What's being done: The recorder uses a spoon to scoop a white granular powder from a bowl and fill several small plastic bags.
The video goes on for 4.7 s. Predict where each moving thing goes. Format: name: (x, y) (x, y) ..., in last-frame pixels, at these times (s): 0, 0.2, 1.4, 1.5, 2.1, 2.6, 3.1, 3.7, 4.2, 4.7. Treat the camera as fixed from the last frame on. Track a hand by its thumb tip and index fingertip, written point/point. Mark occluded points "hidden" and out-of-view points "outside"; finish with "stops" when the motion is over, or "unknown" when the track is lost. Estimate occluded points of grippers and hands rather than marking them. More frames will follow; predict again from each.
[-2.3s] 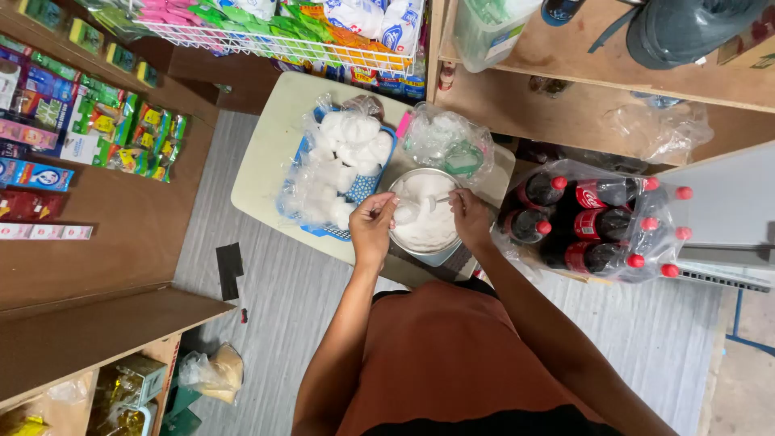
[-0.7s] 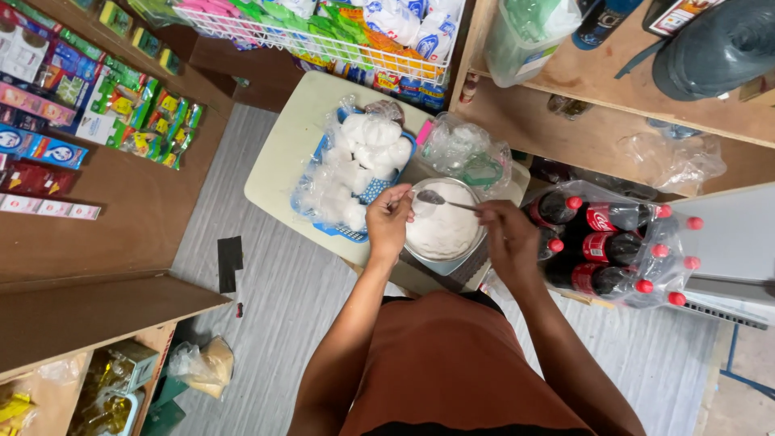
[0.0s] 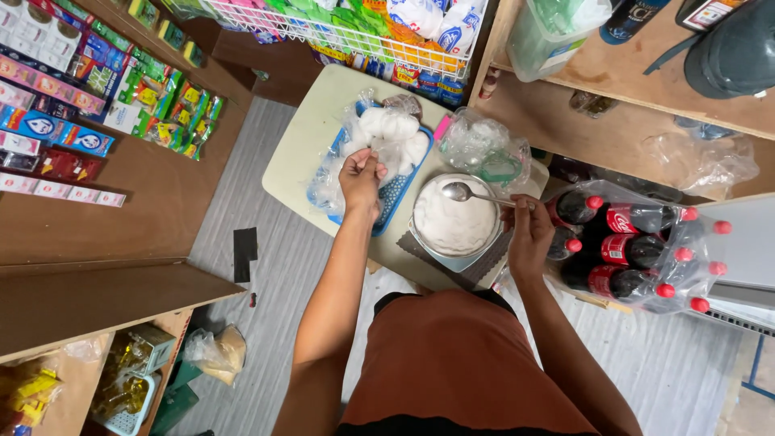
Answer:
metal spoon: (477, 196) (479, 198) (476, 197) (477, 199) (479, 206) (486, 209) (497, 213) (505, 217) (507, 216) (504, 221)
small clear plastic bag: hidden hidden hidden hidden hidden hidden hidden (461, 161) (467, 167) (463, 213)
left hand: (374, 154)/(370, 150) (367, 162)/(365, 159) (367, 164)/(369, 166) (366, 167)/(366, 166) (411, 179)/(404, 168) (445, 169)/(432, 162) (436, 165)/(433, 163) (453, 173)/(458, 166) (448, 166)/(452, 159) (431, 205)/(426, 199)
right hand: (523, 200)/(512, 199) (523, 202)/(512, 201) (519, 201)/(508, 200) (518, 203)/(508, 200) (483, 207)/(488, 199) (496, 212)/(497, 203) (508, 206)/(508, 203) (513, 204)/(511, 201) (518, 198)/(513, 193) (499, 198)/(488, 188)

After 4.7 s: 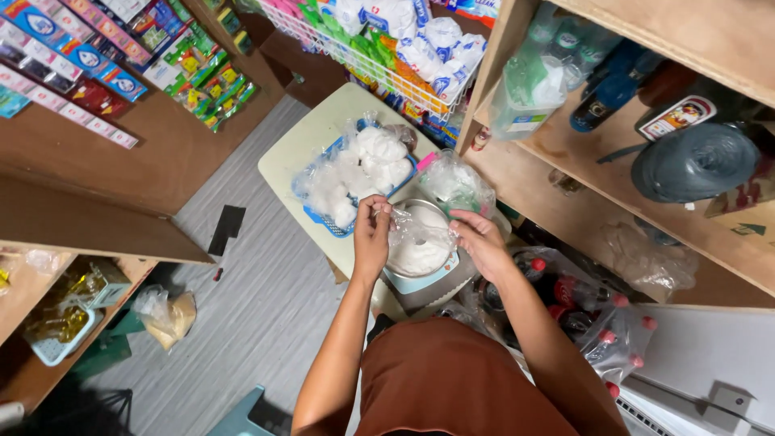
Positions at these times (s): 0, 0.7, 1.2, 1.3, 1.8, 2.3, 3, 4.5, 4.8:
left hand: (388, 207)/(386, 202) (369, 216)/(361, 212) (438, 248)/(435, 239) (433, 245)/(431, 238) (416, 240)/(413, 225) (408, 231)/(411, 224) (385, 224)/(390, 217) (417, 245)/(414, 225) (415, 239)/(415, 235)
right hand: (455, 225)/(450, 214) (463, 225)/(468, 233) (443, 242)/(441, 238) (440, 244)/(439, 241) (440, 243)/(442, 247) (467, 225)/(473, 206) (474, 223)/(475, 224) (436, 231)/(436, 228) (448, 225)/(445, 223)

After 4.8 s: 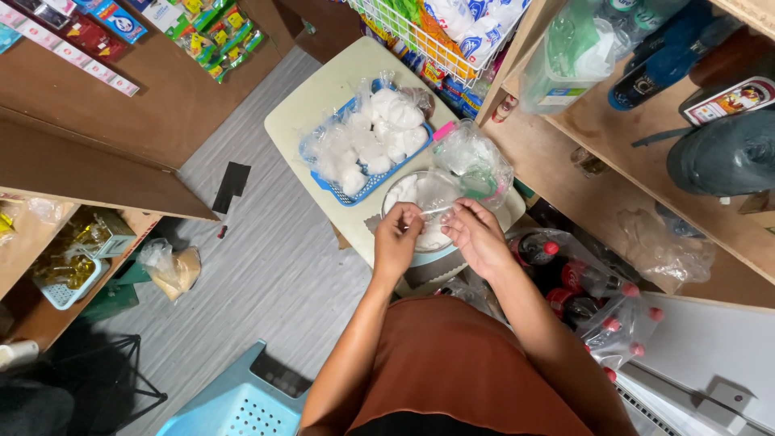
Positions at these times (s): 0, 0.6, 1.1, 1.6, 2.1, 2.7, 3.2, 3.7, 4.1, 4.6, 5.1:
left hand: (422, 220)/(422, 216) (440, 224)/(428, 207) (427, 223)/(429, 206) (417, 215)/(412, 206) (425, 224)/(416, 218) (440, 232)/(429, 212) (425, 225)/(415, 214) (424, 222)/(413, 207) (414, 219)/(409, 203) (426, 223)/(419, 203) (425, 228)/(421, 206)
right hand: (458, 207)/(455, 204) (448, 217)/(449, 216) (442, 225)/(449, 213) (429, 234)/(435, 211) (447, 214)/(444, 207) (443, 225)/(450, 225) (459, 203)/(453, 200) (434, 222)/(438, 202) (435, 222)/(439, 212) (435, 219)/(442, 210) (443, 215)/(446, 201)

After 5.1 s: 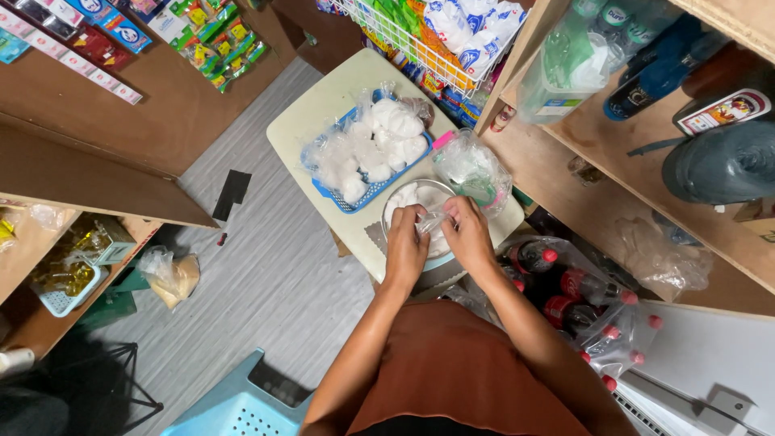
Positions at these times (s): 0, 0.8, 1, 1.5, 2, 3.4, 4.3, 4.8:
metal spoon: (447, 223) (447, 223) (447, 223) (447, 223) (448, 221) (452, 219) (452, 208) (426, 204)
small clear plastic bag: (431, 218) (421, 214) (419, 219) (393, 225) (381, 230) (396, 218) (399, 212) (380, 225)
left hand: (427, 234)/(423, 212) (424, 223)/(405, 214) (393, 213)/(420, 231) (376, 210)/(389, 206) (356, 210)/(376, 210) (379, 202)/(395, 201) (383, 196)/(392, 193) (361, 209)/(370, 207)
right hand: (445, 221)/(447, 208) (439, 221)/(442, 208) (437, 220)/(438, 209) (456, 224)/(464, 213) (469, 224)/(477, 219) (486, 214)/(475, 214) (491, 194)/(478, 203) (434, 206)/(428, 204)

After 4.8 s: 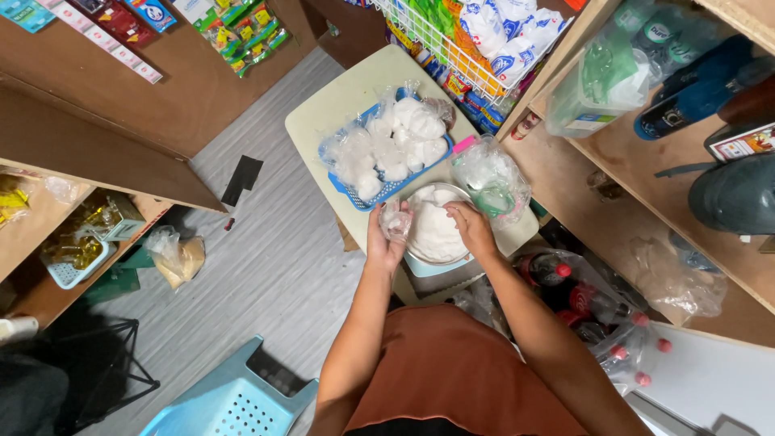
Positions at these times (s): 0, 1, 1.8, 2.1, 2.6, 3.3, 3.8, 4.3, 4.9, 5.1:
metal spoon: (443, 206) (465, 211) (444, 215) (446, 219) (476, 205) (475, 213) (497, 219) (498, 221) (503, 222) (504, 228)
small clear plastic bag: (395, 223) (411, 211) (428, 209) (424, 211) (411, 215) (418, 206) (427, 205) (462, 211) (467, 207) (468, 208)
left hand: (377, 205)/(386, 204) (394, 196)/(415, 194) (419, 193)/(420, 184) (409, 192)/(416, 185) (393, 194)/(399, 189) (401, 188)/(412, 182) (414, 186)/(421, 180) (448, 185)/(467, 185) (456, 184)/(466, 180) (457, 186)/(468, 183)
right hand: (451, 209)/(445, 205) (499, 202)/(488, 207) (456, 218)/(454, 211) (460, 227)/(457, 221) (493, 213)/(492, 208) (486, 215)/(484, 213) (523, 222)/(515, 221) (520, 227)/(512, 224) (515, 245)/(514, 238) (525, 245)/(523, 240)

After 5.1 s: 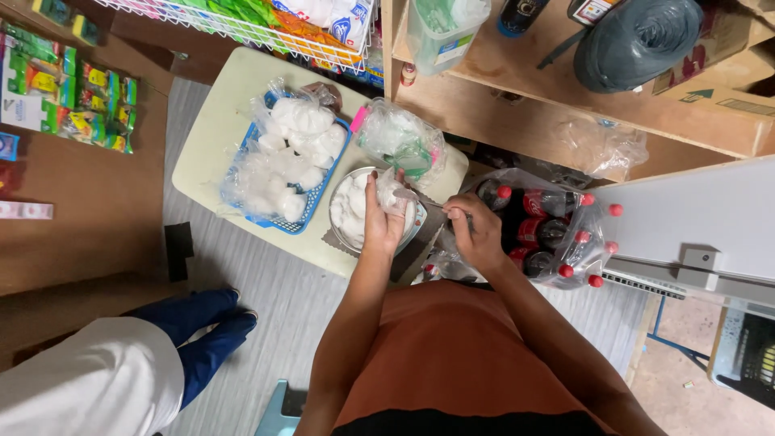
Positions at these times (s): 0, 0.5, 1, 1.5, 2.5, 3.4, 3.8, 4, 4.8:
metal spoon: (426, 202) (434, 199) (423, 194) (402, 197) (408, 195) (391, 194) (389, 204) (388, 209) (394, 200)
small clear plastic bag: (391, 191) (394, 189) (372, 190) (354, 200) (364, 194) (329, 208) (335, 216) (337, 216) (345, 208)
left hand: (369, 178)/(379, 168) (373, 178)/(381, 170) (351, 182)/(359, 170) (332, 192)/(338, 178) (344, 187)/(351, 174) (306, 206)/(307, 189) (313, 215)/(314, 197) (316, 214)/(318, 197) (325, 205)/(328, 192)
right hand: (453, 208)/(449, 204) (467, 204)/(460, 201) (458, 197)/(450, 194) (412, 193)/(409, 188) (441, 184)/(431, 188) (412, 185)/(407, 185) (402, 194)/(399, 194) (401, 197)/(397, 201) (427, 182)/(420, 188)

